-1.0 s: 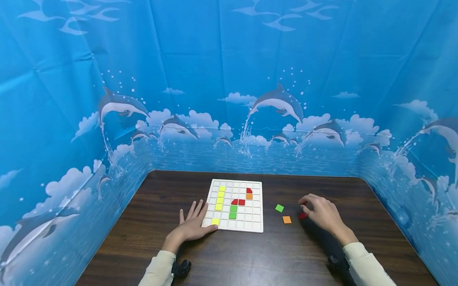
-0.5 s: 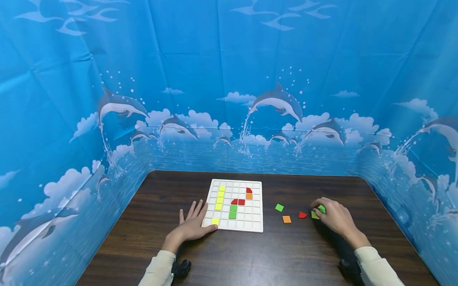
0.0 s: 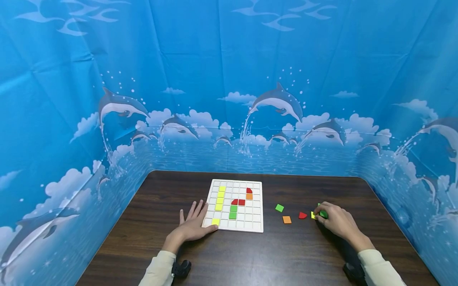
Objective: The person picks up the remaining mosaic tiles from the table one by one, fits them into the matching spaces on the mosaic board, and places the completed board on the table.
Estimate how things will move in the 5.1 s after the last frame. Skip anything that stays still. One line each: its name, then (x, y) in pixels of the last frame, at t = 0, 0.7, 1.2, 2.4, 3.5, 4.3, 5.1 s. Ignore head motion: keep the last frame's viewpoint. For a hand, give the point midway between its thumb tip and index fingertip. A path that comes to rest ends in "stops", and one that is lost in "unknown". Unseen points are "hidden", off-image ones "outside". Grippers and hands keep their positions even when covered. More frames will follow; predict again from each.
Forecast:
yellow square tile: (313, 215) (314, 215) (312, 213) (288, 210) (257, 210) (240, 212) (224, 213)
right hand: (310, 218) (310, 220) (309, 218) (285, 214) (253, 214) (235, 215) (220, 215)

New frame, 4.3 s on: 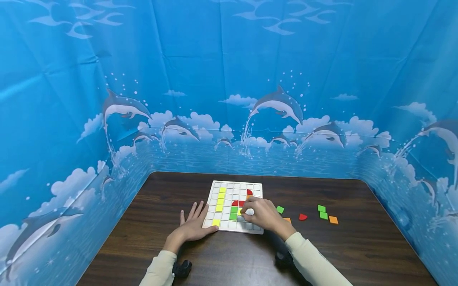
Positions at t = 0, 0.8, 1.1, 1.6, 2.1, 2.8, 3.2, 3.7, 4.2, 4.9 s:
yellow square tile: (240, 213) (225, 214) (221, 215) stops
right hand: (236, 215) (220, 216) (217, 216) (213, 216) (213, 217) (216, 217) (222, 215) (236, 214) (253, 212) (282, 210)

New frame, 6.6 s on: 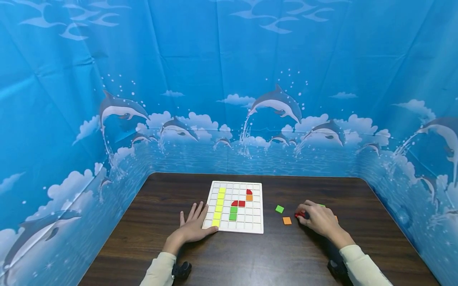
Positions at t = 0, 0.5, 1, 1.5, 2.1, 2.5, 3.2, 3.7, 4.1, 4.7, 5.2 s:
red quarter-circle tile: (299, 214) (294, 210) (283, 205) (272, 203) (262, 199) (256, 198) (251, 202) stops
right hand: (292, 216) (285, 213) (273, 207) (264, 206) (254, 203) (249, 201) (243, 204) (242, 207) (243, 206) (244, 207) (251, 207)

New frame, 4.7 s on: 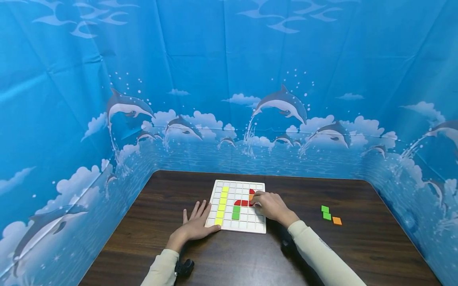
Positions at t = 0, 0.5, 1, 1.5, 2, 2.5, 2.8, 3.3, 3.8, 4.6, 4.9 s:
orange square tile: (290, 222) (290, 222) (290, 222) (290, 222) (290, 222) (289, 222) (289, 222) (288, 222) (287, 221) (277, 213) (270, 208)
right hand: (247, 207) (254, 207) (266, 209) (277, 212) (283, 219) (285, 225) (285, 226) (285, 226) (283, 224) (272, 216) (265, 212)

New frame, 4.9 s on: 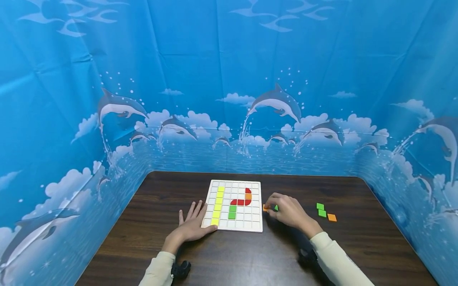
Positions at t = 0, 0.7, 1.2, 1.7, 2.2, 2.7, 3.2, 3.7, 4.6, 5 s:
orange square tile: (266, 207) (255, 200) (251, 196) (244, 194) (240, 192) (236, 191) stops
right hand: (262, 211) (250, 204) (245, 201) (239, 198) (235, 194) (231, 193) (229, 192) (228, 194) (233, 191) (240, 193)

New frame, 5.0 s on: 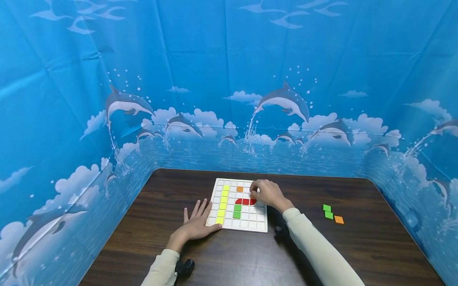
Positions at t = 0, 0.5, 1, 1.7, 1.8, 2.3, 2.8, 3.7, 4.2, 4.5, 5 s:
right hand: (246, 193) (257, 196) (272, 198) (292, 202) (296, 203) (307, 207) (317, 210) (331, 219) (333, 224) stops

